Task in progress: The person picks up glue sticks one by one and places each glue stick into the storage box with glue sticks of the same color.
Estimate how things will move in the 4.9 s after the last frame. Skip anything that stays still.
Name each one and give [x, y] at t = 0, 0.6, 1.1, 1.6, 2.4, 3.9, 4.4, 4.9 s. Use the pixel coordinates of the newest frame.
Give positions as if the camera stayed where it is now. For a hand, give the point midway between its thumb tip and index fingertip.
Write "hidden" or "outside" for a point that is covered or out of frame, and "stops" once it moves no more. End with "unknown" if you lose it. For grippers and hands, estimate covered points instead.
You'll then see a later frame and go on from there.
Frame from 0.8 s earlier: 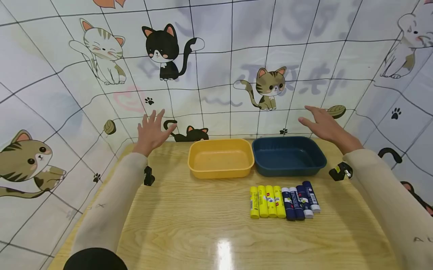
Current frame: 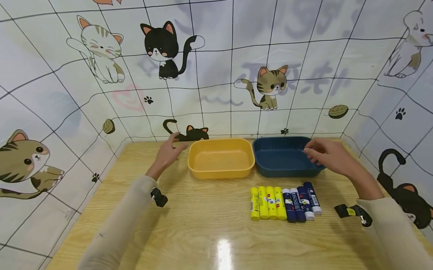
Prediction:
dark blue glue stick: [313, 198] [313, 198] [313, 198] [314, 199] [318, 193] [316, 162] [314, 156] [314, 153]
left hand: [186, 138] [192, 146] [198, 150] [199, 154] stops
right hand: [307, 151] [312, 183] [311, 187] [311, 188] [314, 184] [311, 154] [311, 149] [310, 145]

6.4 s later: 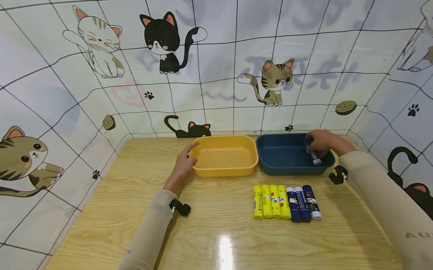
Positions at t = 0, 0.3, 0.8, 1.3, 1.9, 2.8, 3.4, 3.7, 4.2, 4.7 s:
dark blue glue stick: [313, 153] [311, 154] [312, 159] [311, 159] [305, 157] stops
right hand: [310, 145] [309, 147] [310, 149] [309, 149] [308, 140] [303, 162] [302, 174] [304, 178] [308, 185] [306, 190]

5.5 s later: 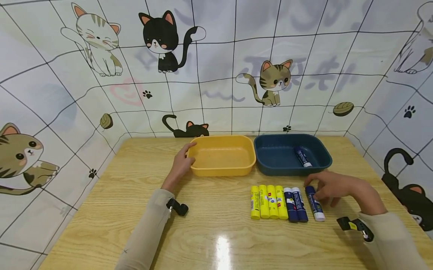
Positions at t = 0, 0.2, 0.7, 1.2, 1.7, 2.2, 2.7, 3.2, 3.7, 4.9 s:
dark blue glue stick: [315, 203] [317, 203] [319, 204] [322, 202] [321, 194] [320, 187] [318, 180] [315, 168] [310, 160] [300, 154]
right hand: [312, 192] [315, 192] [312, 195] [313, 194] [312, 188] [309, 182] [309, 175] [307, 161] [302, 151] [295, 147]

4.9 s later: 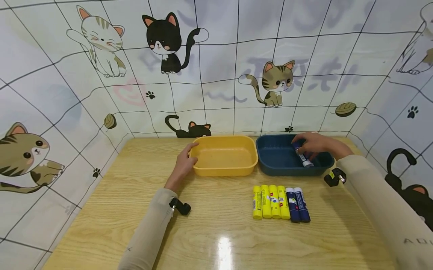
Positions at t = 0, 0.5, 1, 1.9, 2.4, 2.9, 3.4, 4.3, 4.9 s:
right hand: [297, 148] [298, 150] [299, 151] [306, 152] [307, 148] [302, 150] [302, 166] [298, 188] [297, 192]

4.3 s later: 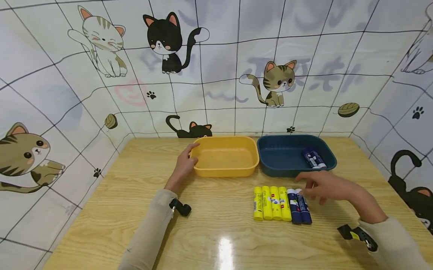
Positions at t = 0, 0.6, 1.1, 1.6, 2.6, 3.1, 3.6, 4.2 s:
dark blue glue stick: [304, 207] [304, 206] [305, 207] [309, 206] [312, 202] [311, 197] [313, 192] [311, 185]
right hand: [300, 190] [298, 194] [298, 196] [306, 195] [305, 195] [303, 192] [305, 186] [304, 178]

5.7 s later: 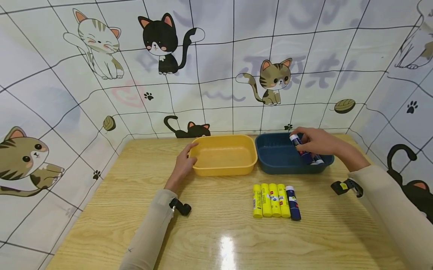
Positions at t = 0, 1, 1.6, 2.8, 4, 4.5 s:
right hand: [295, 142] [295, 144] [296, 149] [300, 148] [292, 145] [290, 151]

